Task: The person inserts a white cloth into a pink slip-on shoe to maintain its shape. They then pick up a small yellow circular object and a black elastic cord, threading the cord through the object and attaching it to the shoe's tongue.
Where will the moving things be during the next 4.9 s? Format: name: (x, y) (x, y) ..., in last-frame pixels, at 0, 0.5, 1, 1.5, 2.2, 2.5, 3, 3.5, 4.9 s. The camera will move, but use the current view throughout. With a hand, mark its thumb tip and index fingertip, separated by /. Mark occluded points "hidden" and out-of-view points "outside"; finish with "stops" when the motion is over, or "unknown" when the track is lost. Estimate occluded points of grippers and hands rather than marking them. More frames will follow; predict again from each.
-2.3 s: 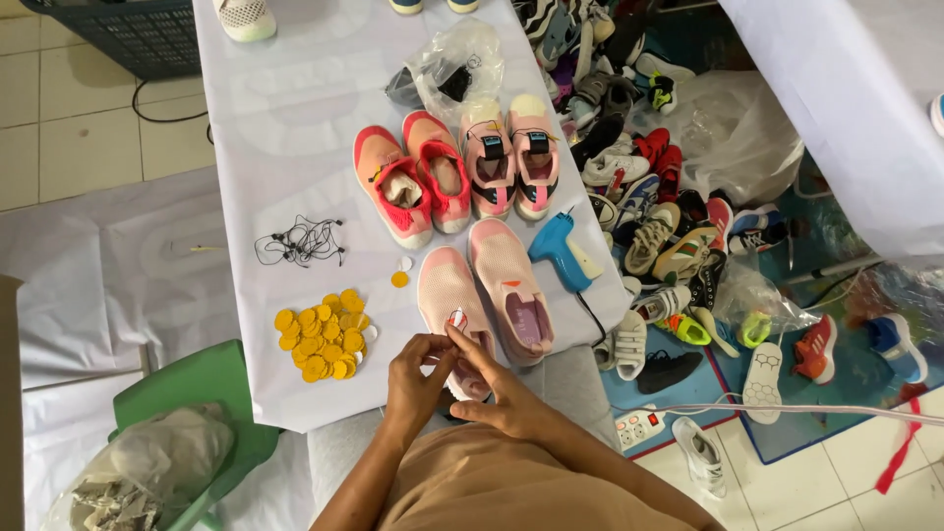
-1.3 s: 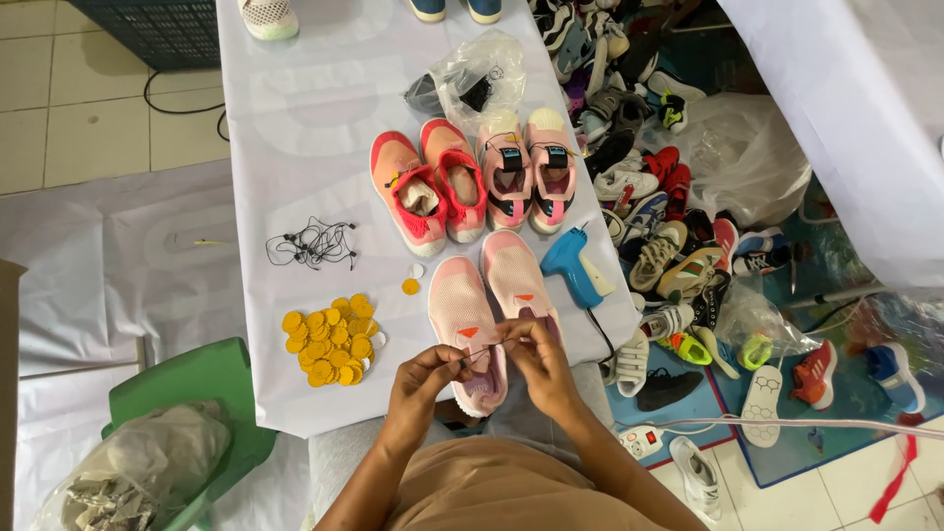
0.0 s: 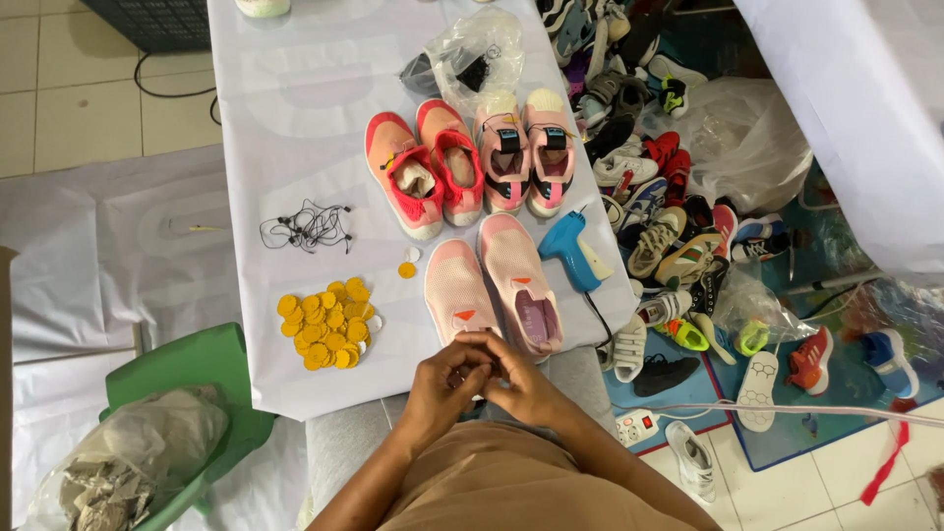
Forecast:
black elastic cord: hidden (476, 347) (483, 347) (481, 347) (496, 335) (529, 307) (543, 288) (526, 309) (509, 302)
left hand: (486, 376)/(489, 366) (473, 355)/(477, 347) (475, 354)/(479, 346) (475, 352)/(477, 346) (458, 336)/(459, 332) (465, 333)/(465, 328) (510, 344)/(514, 331) (490, 327)/(491, 314) (483, 309)/(483, 301)
right hand: (478, 391)/(456, 340) (478, 360)/(468, 340) (479, 354)/(476, 351) (485, 353)/(482, 355) (496, 340)/(492, 337) (512, 311)/(511, 309) (534, 286)/(531, 286) (508, 315)/(509, 309) (508, 310)/(505, 309)

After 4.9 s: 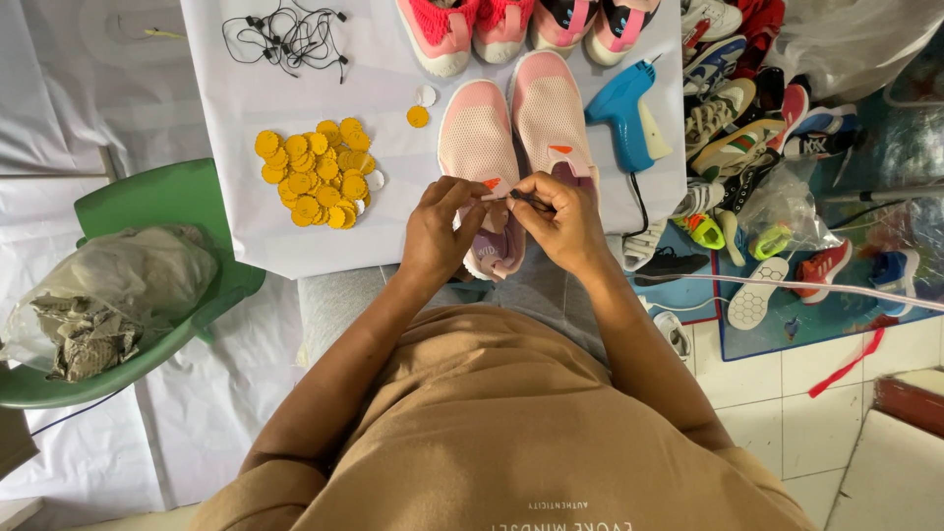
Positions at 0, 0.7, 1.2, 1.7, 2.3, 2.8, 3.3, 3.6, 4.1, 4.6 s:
black elastic cord: (516, 196) (518, 199) (514, 201) (512, 202) (511, 205) (507, 205) (501, 207) (500, 205) stops
left hand: (485, 204)/(486, 194) (484, 206)/(487, 197) (480, 208)/(482, 191) (480, 209)/(479, 205) (476, 212)/(477, 204) (476, 211)/(472, 206) (487, 220)/(487, 210) (488, 216)/(490, 208) (488, 217)/(487, 211) (476, 211)/(469, 208)
right hand: (514, 206)/(511, 204) (512, 206)/(512, 203) (508, 210)/(504, 206) (508, 211)/(505, 207) (508, 211)/(507, 212) (503, 215)/(502, 209) (501, 217)/(499, 208) (500, 218)/(499, 210) (498, 217)/(501, 214) (501, 211)/(503, 210)

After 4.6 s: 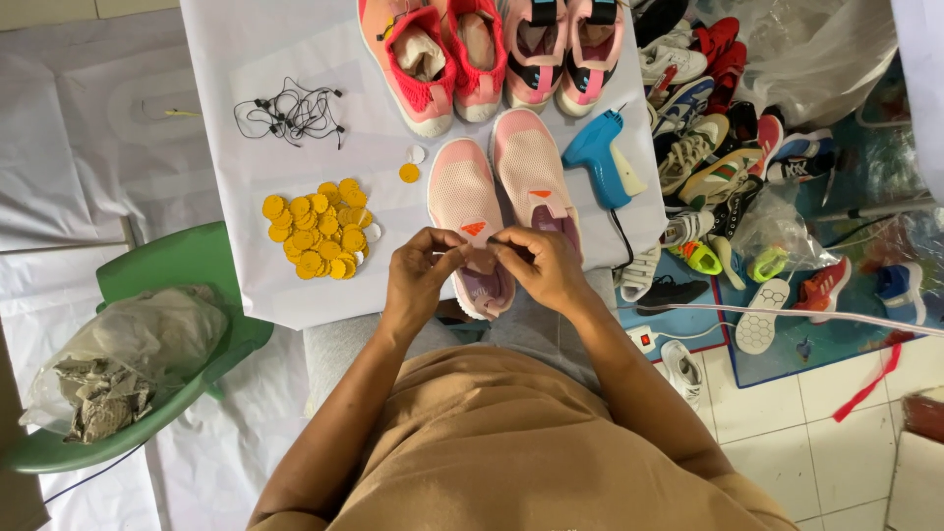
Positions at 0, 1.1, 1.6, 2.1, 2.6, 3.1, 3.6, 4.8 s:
yellow round tag: hidden (504, 228) (504, 230) (504, 231) (504, 233) (501, 237) (503, 242) (493, 250)
left hand: (471, 252)/(465, 249) (410, 215)/(402, 218) (454, 238)/(452, 233) (444, 231)/(463, 209) (469, 244)/(481, 238) (491, 256)/(500, 264) (494, 259)/(500, 269) (495, 261)/(506, 277)
right hand: (495, 251)/(496, 251) (527, 213)/(506, 217) (517, 224)/(496, 211) (518, 231)/(514, 223) (520, 237)/(510, 231) (520, 237)/(513, 234) (522, 241)/(517, 238) (512, 254)/(509, 240)

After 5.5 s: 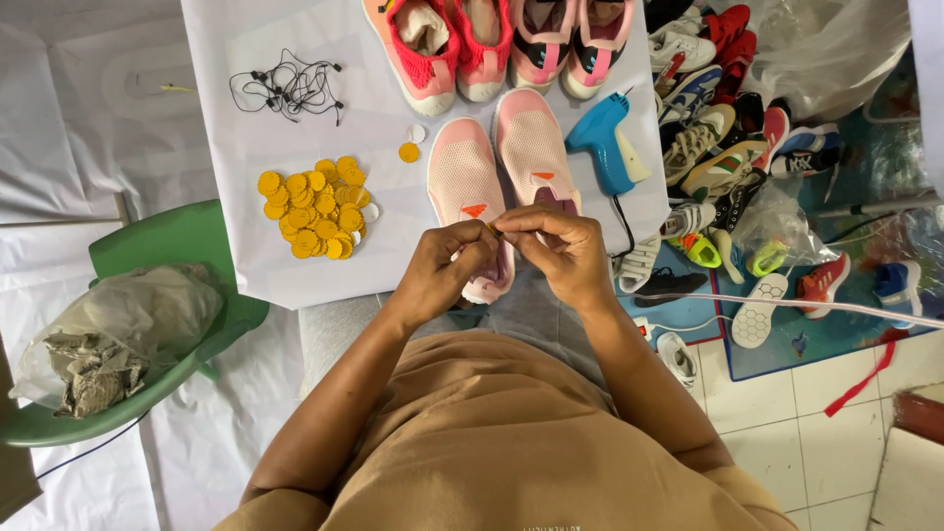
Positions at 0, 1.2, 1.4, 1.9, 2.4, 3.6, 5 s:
black elastic cord: (493, 229) (496, 226) (498, 225) (499, 227) (498, 227) (505, 218) (492, 207)
left hand: (487, 246)/(497, 262) (495, 244)/(498, 262) (492, 238)/(498, 252) (491, 238)/(500, 253) (493, 239)/(502, 257) (502, 234)/(506, 238) (485, 223)/(487, 217)
right hand: (508, 235)/(503, 231) (508, 232)/(504, 218) (509, 230)/(506, 218) (516, 223)/(509, 210) (516, 225)/(508, 213) (513, 223)/(512, 211) (509, 224)/(509, 192)

